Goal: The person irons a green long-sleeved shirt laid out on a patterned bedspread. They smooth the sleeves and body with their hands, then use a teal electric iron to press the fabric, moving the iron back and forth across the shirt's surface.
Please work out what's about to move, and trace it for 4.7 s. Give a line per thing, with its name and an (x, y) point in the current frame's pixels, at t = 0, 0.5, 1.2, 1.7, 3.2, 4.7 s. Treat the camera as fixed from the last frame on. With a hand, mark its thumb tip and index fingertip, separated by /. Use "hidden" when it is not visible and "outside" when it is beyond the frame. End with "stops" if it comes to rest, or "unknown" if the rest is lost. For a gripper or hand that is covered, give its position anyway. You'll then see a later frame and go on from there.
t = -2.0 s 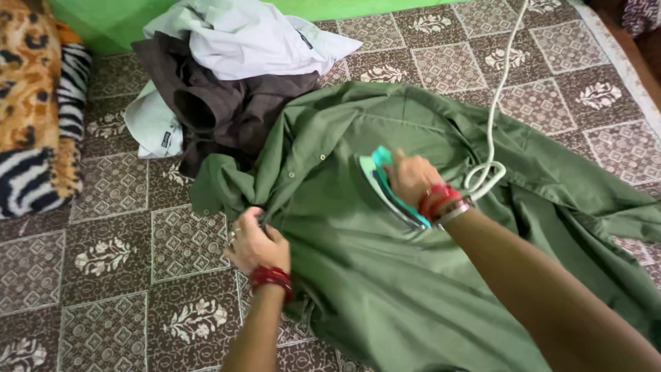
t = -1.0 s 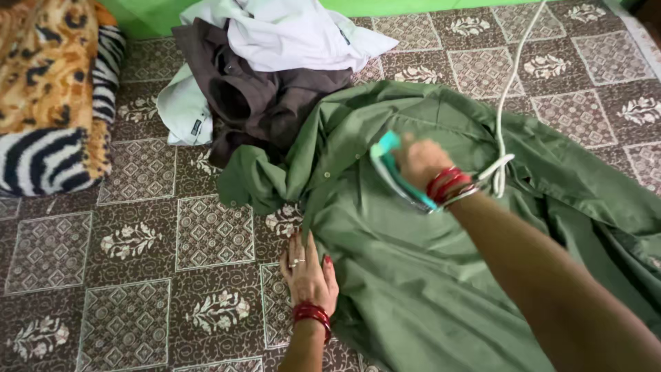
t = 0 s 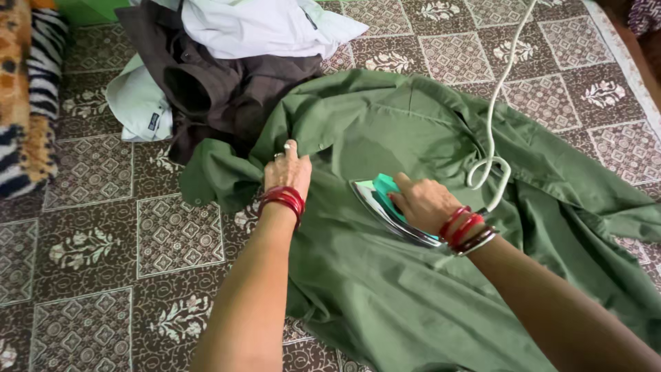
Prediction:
teal electric iron: (397, 211) (364, 164) (360, 179) (350, 210) (393, 202) (382, 222)
green long-sleeved shirt: (426, 222) (421, 222) (428, 230) (422, 234) (423, 230) (402, 215)
left hand: (299, 170)/(299, 165) (293, 180)/(292, 169) (321, 274)/(296, 250) (317, 274)/(295, 251) (314, 273)/(292, 249) (268, 254)/(251, 248)
right hand: (392, 195)/(402, 186) (350, 141)/(363, 137) (348, 161)/(361, 152) (340, 197)/(351, 185) (387, 184)/(401, 173) (376, 204)/(387, 193)

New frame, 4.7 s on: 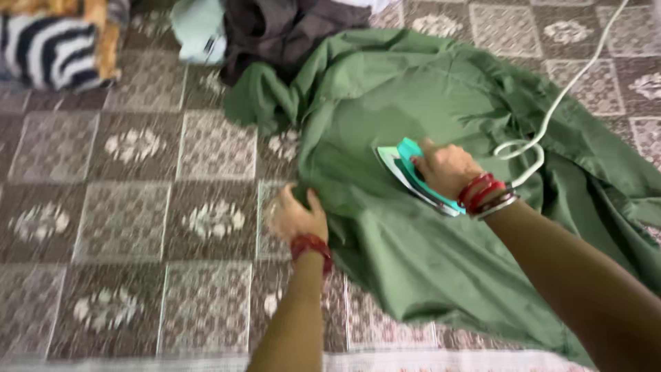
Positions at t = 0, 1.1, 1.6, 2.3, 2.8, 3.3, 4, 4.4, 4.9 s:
teal electric iron: (418, 179) (411, 165) (389, 159) (390, 165) (389, 186) (376, 211) (356, 226) (354, 206) (360, 191)
green long-sleeved shirt: (439, 176) (434, 184) (417, 178) (417, 179) (421, 182) (427, 186) stops
left hand: (307, 191)/(292, 185) (321, 288)/(315, 267) (323, 288)/(320, 261) (318, 278)/(311, 265) (309, 285)/(299, 271) (313, 287)/(289, 253) (321, 289)/(280, 254) stops
right hand: (416, 160)/(429, 152) (401, 145)/(413, 140) (373, 137)/(384, 128) (373, 142)/(385, 136) (377, 174)/(383, 160) (367, 202)/(373, 189) (351, 218)/(356, 203) (344, 202)/(354, 185) (347, 182)/(361, 173)

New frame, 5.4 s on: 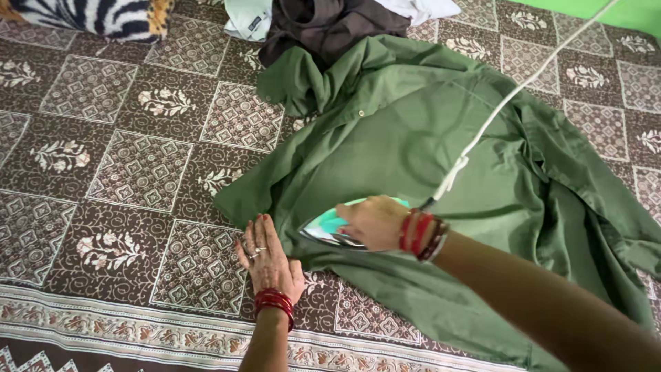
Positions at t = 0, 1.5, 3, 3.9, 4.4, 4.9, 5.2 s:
teal electric iron: (347, 225) (462, 162) outside (516, 209) (522, 177) (499, 202) (515, 178)
green long-sleeved shirt: (426, 186) (426, 186) (426, 186) (440, 197) (447, 175) (428, 186) (428, 186)
left hand: (291, 262)/(265, 215) (294, 246)/(277, 219) (409, 169)/(419, 155) (550, 126)/(564, 119) (548, 107)/(581, 94) (448, 158)/(454, 133) (444, 156)/(452, 134)
right hand: (341, 231)/(347, 218) (466, 140)/(479, 140) outside (524, 195)/(534, 204) (538, 156)/(550, 165) (512, 185)/(525, 193) (534, 154)/(544, 164)

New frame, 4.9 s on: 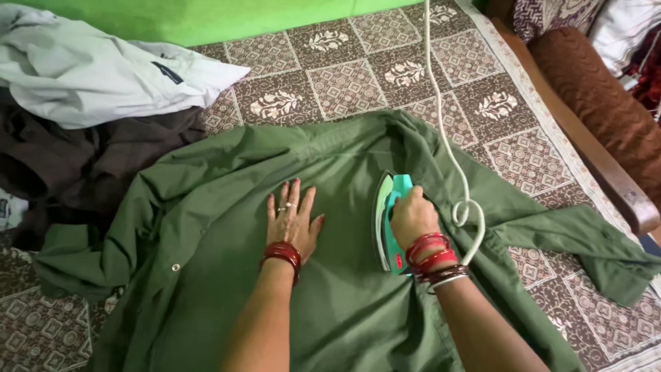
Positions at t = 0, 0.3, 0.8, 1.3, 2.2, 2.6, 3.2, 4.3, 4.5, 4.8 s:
teal electric iron: (396, 222) (397, 185) (395, 207) (390, 167) (356, 161) (378, 229) (363, 175) (389, 244) (369, 286) (367, 270)
green long-sleeved shirt: (320, 258) (320, 258) (323, 246) (336, 236) (330, 251) stops
left hand: (322, 216)/(312, 186) (318, 215)/(312, 187) (307, 122)/(312, 123) (304, 103)/(308, 95) (310, 160)/(305, 128) (335, 293)/(313, 257) (334, 297)/(304, 261) (330, 297)/(287, 261) (324, 299)/(284, 262) (330, 327)/(307, 289)
right hand: (397, 200)/(413, 200) (399, 155)/(413, 158) (394, 181)/(410, 181) (390, 138)/(404, 138) (351, 134)/(363, 130) (374, 205)/(387, 199) (358, 148)/(369, 145) (386, 218)/(400, 212) (366, 264)/(380, 253) (360, 251)/(375, 239)

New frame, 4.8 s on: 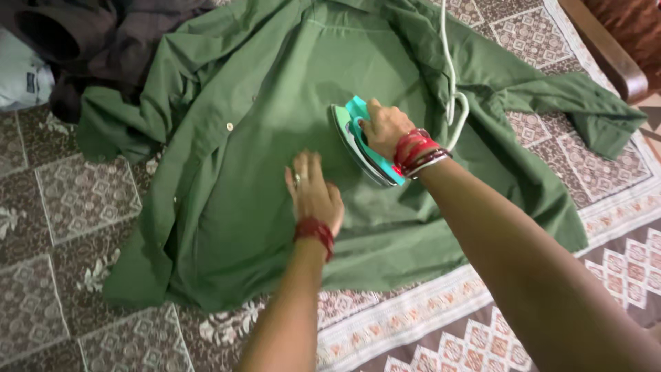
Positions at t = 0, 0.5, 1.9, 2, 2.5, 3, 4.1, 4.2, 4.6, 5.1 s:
teal electric iron: (366, 143) (380, 170) (506, 224) (487, 222) (403, 198) (396, 221) (419, 234) (423, 231) (440, 228) (468, 259)
green long-sleeved shirt: (333, 147) (331, 131) (345, 147) (345, 148) (349, 152) (343, 162) (339, 159) (344, 160) (330, 155) (336, 158)
left hand: (334, 186)/(314, 154) (385, 288)/(386, 262) (473, 282)/(476, 270) (472, 287)/(476, 270) (477, 314)/(479, 284) (378, 296)/(366, 287) (348, 272)/(318, 278) (356, 271)/(324, 273) (409, 266)/(401, 266) (403, 284)/(404, 293)
right hand: (361, 123)/(373, 115) (367, 155)/(375, 140) (499, 201)/(505, 187) (477, 199)/(483, 185) (400, 177)/(410, 166) (389, 197)/(398, 185) (412, 215)/(417, 200) (413, 209)/(419, 194) (437, 210)/(438, 195) (469, 243)/(470, 228)

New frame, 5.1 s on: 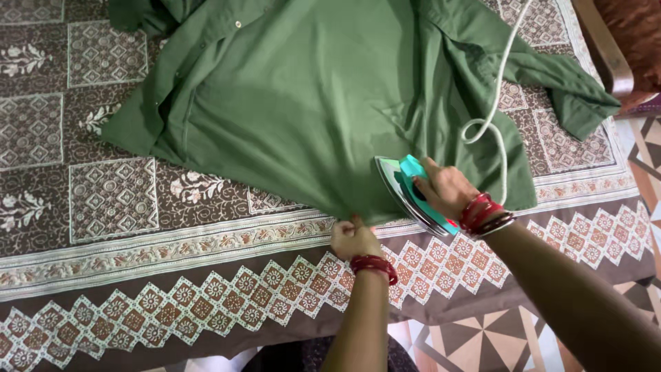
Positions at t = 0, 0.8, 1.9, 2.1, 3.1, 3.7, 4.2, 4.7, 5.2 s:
teal electric iron: (415, 195) (393, 213) (316, 211) (311, 217) (311, 224) (273, 212) (260, 208) (221, 201) (229, 202)
green long-sleeved shirt: (325, 88) (332, 90) (322, 94) (320, 94) (323, 96) (315, 99) stops
left hand: (358, 216)/(356, 224) (322, 219)/(315, 218) (207, 185)/(207, 178) (214, 189)/(209, 177) (214, 191)/(207, 172) (199, 190)/(194, 175) (194, 192)/(176, 169) (171, 195)/(167, 180) (179, 203)/(157, 182)
right hand: (418, 179)/(424, 170) (395, 208)/(401, 200) (316, 205)/(326, 195) (314, 213)/(320, 204) (315, 228)/(315, 214) (268, 204)/(280, 197) (259, 198)/(269, 194) (206, 188)/(220, 178) (210, 190)/(218, 171)

